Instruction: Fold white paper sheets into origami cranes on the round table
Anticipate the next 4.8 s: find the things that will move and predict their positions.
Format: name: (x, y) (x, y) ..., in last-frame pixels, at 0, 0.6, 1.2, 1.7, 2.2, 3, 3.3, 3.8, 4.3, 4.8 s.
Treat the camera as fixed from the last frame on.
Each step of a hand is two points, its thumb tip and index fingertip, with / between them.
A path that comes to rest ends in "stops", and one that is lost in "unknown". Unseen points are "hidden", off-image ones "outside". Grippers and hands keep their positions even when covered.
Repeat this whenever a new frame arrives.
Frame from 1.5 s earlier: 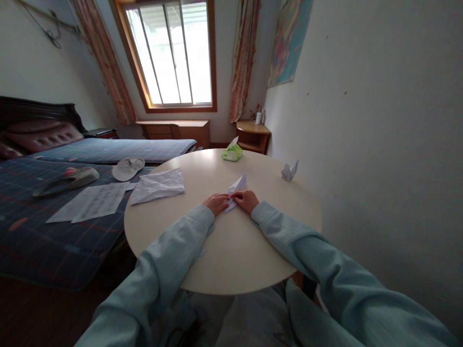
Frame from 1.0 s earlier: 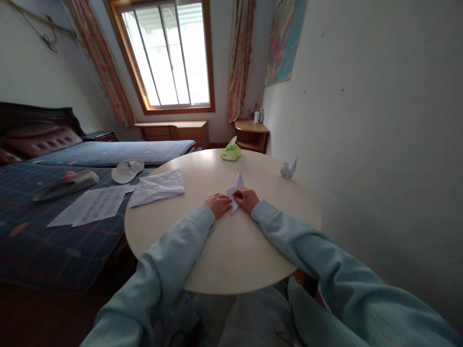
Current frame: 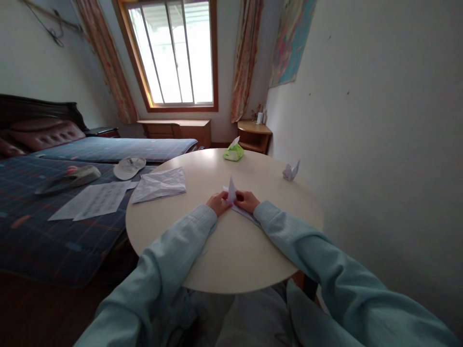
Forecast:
white origami paper crane: (234, 199) (233, 199) (232, 203) (233, 204) (232, 209) (232, 209) (232, 208) (228, 203) stops
left hand: (231, 205)/(230, 197) (229, 201)/(228, 199) (228, 204)/(227, 199) (229, 199)/(227, 201) (230, 196)/(229, 197) (228, 191)/(228, 194) (231, 197)/(229, 189) (220, 200)/(221, 187) (227, 203)/(229, 195) (226, 202)/(226, 193)
right hand: (236, 201)/(236, 202) (238, 196)/(236, 191) (230, 200)/(233, 195) (231, 200)/(235, 199) (231, 207)/(231, 192) (230, 208)/(229, 197) (230, 204)/(232, 198) (235, 199)/(234, 188) (235, 198)/(233, 193) (238, 196)/(234, 193)

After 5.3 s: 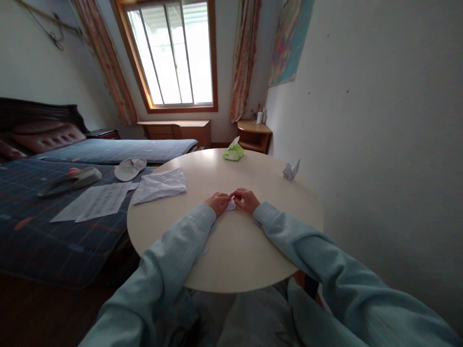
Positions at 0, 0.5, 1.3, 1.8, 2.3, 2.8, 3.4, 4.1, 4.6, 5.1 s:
white origami paper crane: (231, 203) (230, 204) (234, 200) (233, 201) (231, 205) (231, 205) (231, 205) (221, 182) (217, 184) (231, 197)
left hand: (228, 203)/(233, 201) (232, 208)/(234, 202) (231, 205)/(233, 203) (231, 204)/(235, 204) (229, 199)/(231, 200) (226, 200)/(230, 199) (228, 203)/(230, 199) (216, 186)/(214, 186) (210, 186)/(204, 181) (226, 189)/(228, 193)
right hand: (236, 200)/(229, 200) (235, 202)/(231, 202) (237, 198)/(233, 193) (237, 198)/(233, 193) (232, 199)/(230, 199) (235, 200)/(230, 198) (234, 202)/(229, 196) (238, 187)/(242, 179) (241, 186)/(239, 188) (236, 195)/(236, 195)

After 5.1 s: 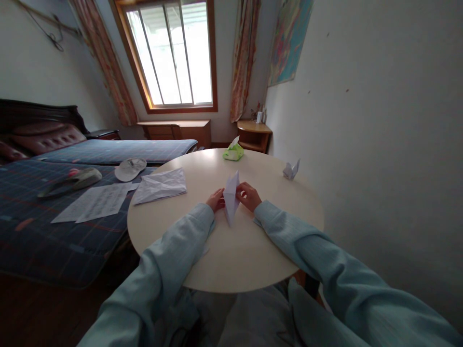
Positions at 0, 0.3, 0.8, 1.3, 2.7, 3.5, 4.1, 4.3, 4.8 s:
left hand: (226, 188)/(228, 192) (227, 188)/(229, 192) (227, 190)/(228, 194) (233, 197)/(227, 199) stops

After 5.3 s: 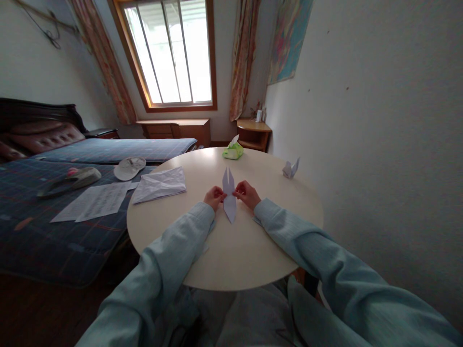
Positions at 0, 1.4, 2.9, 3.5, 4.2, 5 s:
white origami paper crane: (229, 196) (230, 195) (228, 194) (229, 192) (227, 185) (229, 185)

